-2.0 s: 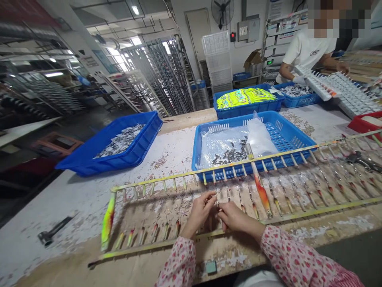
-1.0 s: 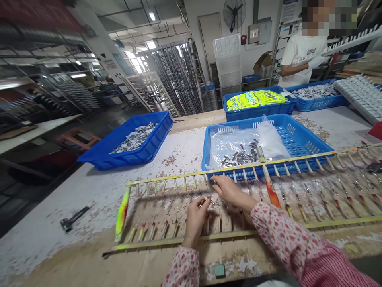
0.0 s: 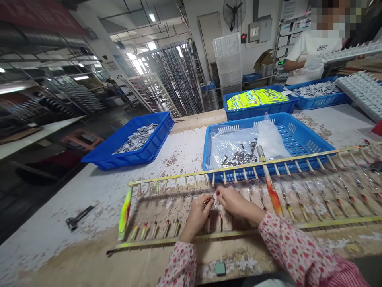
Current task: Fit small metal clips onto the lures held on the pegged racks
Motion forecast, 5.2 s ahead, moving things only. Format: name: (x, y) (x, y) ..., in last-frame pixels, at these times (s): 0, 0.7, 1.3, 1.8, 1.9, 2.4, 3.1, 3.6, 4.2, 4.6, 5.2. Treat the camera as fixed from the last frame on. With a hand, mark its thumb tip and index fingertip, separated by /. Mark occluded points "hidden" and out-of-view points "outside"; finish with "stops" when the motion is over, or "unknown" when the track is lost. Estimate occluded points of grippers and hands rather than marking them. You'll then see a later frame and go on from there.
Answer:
handful of small metal clips: (205, 203) (205, 206) (207, 205) (203, 215) (202, 215) (189, 209) (200, 203) (199, 203) (191, 206) (195, 208) (190, 215)
small silver metal clip: (215, 195) (215, 209) (216, 207) (216, 201) stops
small silver metal clip: hidden hidden hidden hidden (203, 217) (197, 202) (207, 197) (206, 197) (200, 213) (201, 213) (202, 204)
left hand: (215, 200)/(216, 202) (214, 204)/(214, 209) (217, 203)/(216, 207) (198, 195)/(199, 200) (197, 197)/(199, 202) (201, 201)/(200, 209) (207, 199)/(208, 201) (206, 198)/(209, 200) (201, 202)/(201, 209) (203, 205)/(200, 216) (184, 195)/(188, 202)
right hand: (219, 197)/(216, 197) (217, 219)/(216, 220) (220, 218)/(216, 220) (207, 222)/(211, 225) (207, 218)/(209, 225) (206, 193)/(206, 196) (205, 183)/(199, 182) (205, 182)/(200, 181) (205, 222)/(202, 224) (205, 223)/(203, 224) (197, 221)/(199, 224)

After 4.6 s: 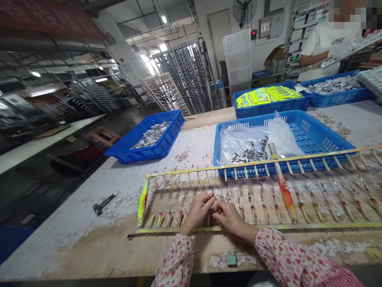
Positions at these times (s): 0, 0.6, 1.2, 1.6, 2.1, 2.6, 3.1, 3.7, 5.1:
handful of small metal clips: (207, 200) (202, 206) (201, 208) (197, 202) (200, 199) (195, 198) (193, 204) (195, 205) (190, 200)
small silver metal clip: hidden (204, 208) (202, 199) (196, 193) (201, 189) (195, 200) (196, 205) (200, 200) (192, 200)
left hand: (215, 198)/(212, 207) (197, 187)/(200, 194) (212, 205)/(211, 203) (202, 197)/(205, 197) (205, 195)/(207, 193) (200, 195)/(202, 197) (201, 200)/(202, 205) (205, 203)/(202, 195) (195, 195)/(197, 195)
right hand: (216, 215)/(215, 216) (209, 212)/(212, 215) (211, 193)/(213, 201) (206, 179)/(203, 175) (205, 178)/(201, 179) (205, 216)/(203, 215) (206, 216)/(205, 216) (209, 213)/(209, 222) (196, 182)/(192, 183)

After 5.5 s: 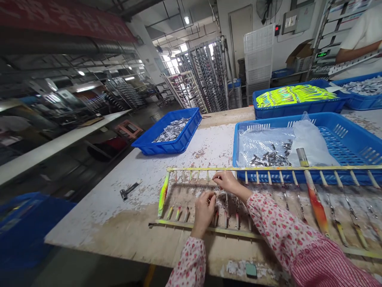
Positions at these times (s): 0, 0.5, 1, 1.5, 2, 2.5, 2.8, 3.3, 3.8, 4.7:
handful of small metal clips: (209, 200) hidden hidden hidden hidden hidden hidden hidden (205, 198) (201, 213)
small silver metal clip: (217, 192) (218, 191) (219, 191) (221, 192) (219, 191) (210, 203) (211, 204) (214, 202) (214, 201) hidden
left hand: (214, 196)/(217, 197) (217, 194)/(219, 194) (218, 194)/(220, 195) (219, 195)/(222, 196) (217, 193)/(220, 195) (209, 194)/(211, 198) (210, 197)/(211, 202) (212, 197)/(213, 202) (212, 193)/(213, 192) (198, 201)/(197, 197)
right hand: (215, 179)/(212, 181) (215, 180)/(211, 181) (216, 180)/(212, 181) (215, 179)/(212, 181) (215, 179)/(212, 181) (213, 214)/(210, 213) (214, 212)/(212, 212) (214, 213)/(213, 214) (216, 213)/(211, 214) (204, 204)/(205, 209)

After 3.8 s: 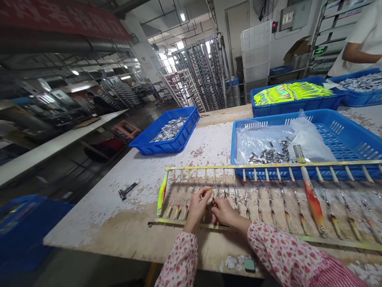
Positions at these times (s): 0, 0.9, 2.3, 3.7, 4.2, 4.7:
handful of small metal clips: (203, 196) (200, 211) (197, 199) hidden (186, 203) hidden
small silver metal clip: hidden (200, 204) (203, 188) (200, 202) (202, 195) (202, 195)
small silver metal clip: hidden hidden hidden hidden (194, 208) (195, 198)
left hand: (210, 191)/(212, 190) (196, 199)/(195, 195) (203, 194)/(206, 192) (198, 192)/(200, 192) (184, 189)/(187, 192) unknown
right hand: (214, 211)/(209, 212) (203, 202)/(203, 207) (205, 179)/(200, 179) (204, 212)/(199, 213) (196, 208)/(198, 214) (196, 180)/(193, 179)

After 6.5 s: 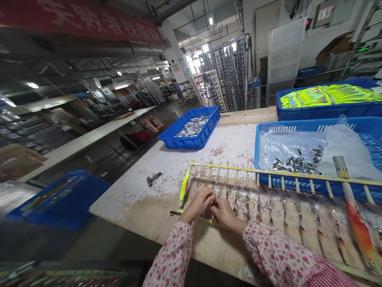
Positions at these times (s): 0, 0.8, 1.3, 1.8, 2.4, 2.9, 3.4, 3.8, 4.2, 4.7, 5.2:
small silver metal clip: hidden hidden (209, 200) (204, 187) (209, 184) (202, 195) (202, 198) (203, 196) (204, 196) (207, 192) (207, 192)
left hand: (214, 194)/(213, 202) (214, 191)/(215, 191) (208, 193)/(210, 189) (203, 190)/(205, 189) (207, 188)/(210, 187) (202, 188)/(204, 190) (204, 192)/(201, 200) (205, 191)/(202, 199) (205, 191)/(204, 197) (205, 212)/(207, 207) (226, 211)/(226, 208)
right hand: (214, 209)/(211, 212) (213, 209)/(210, 208) (212, 200)/(213, 207) (210, 176)/(206, 173) (211, 176)/(205, 175) (202, 207)/(199, 204) (204, 208)/(200, 208) (205, 208)/(200, 208) (205, 208)/(200, 204) (233, 205)/(229, 207) (233, 250)/(231, 247)

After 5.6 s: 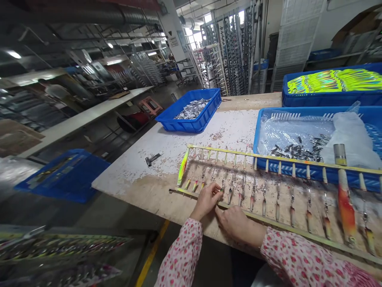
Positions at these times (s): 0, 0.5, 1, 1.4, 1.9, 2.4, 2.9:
left hand: (221, 193)/(221, 191) (221, 192)/(220, 191) (221, 192)/(220, 191) (227, 191)/(226, 189) (230, 195)/(228, 197) stops
right hand: (223, 221)/(216, 208) (218, 230)/(220, 210) (223, 233)/(225, 210) (230, 238)/(228, 215) (231, 237)/(229, 212) (227, 236)/(228, 211) (258, 251)/(258, 244)

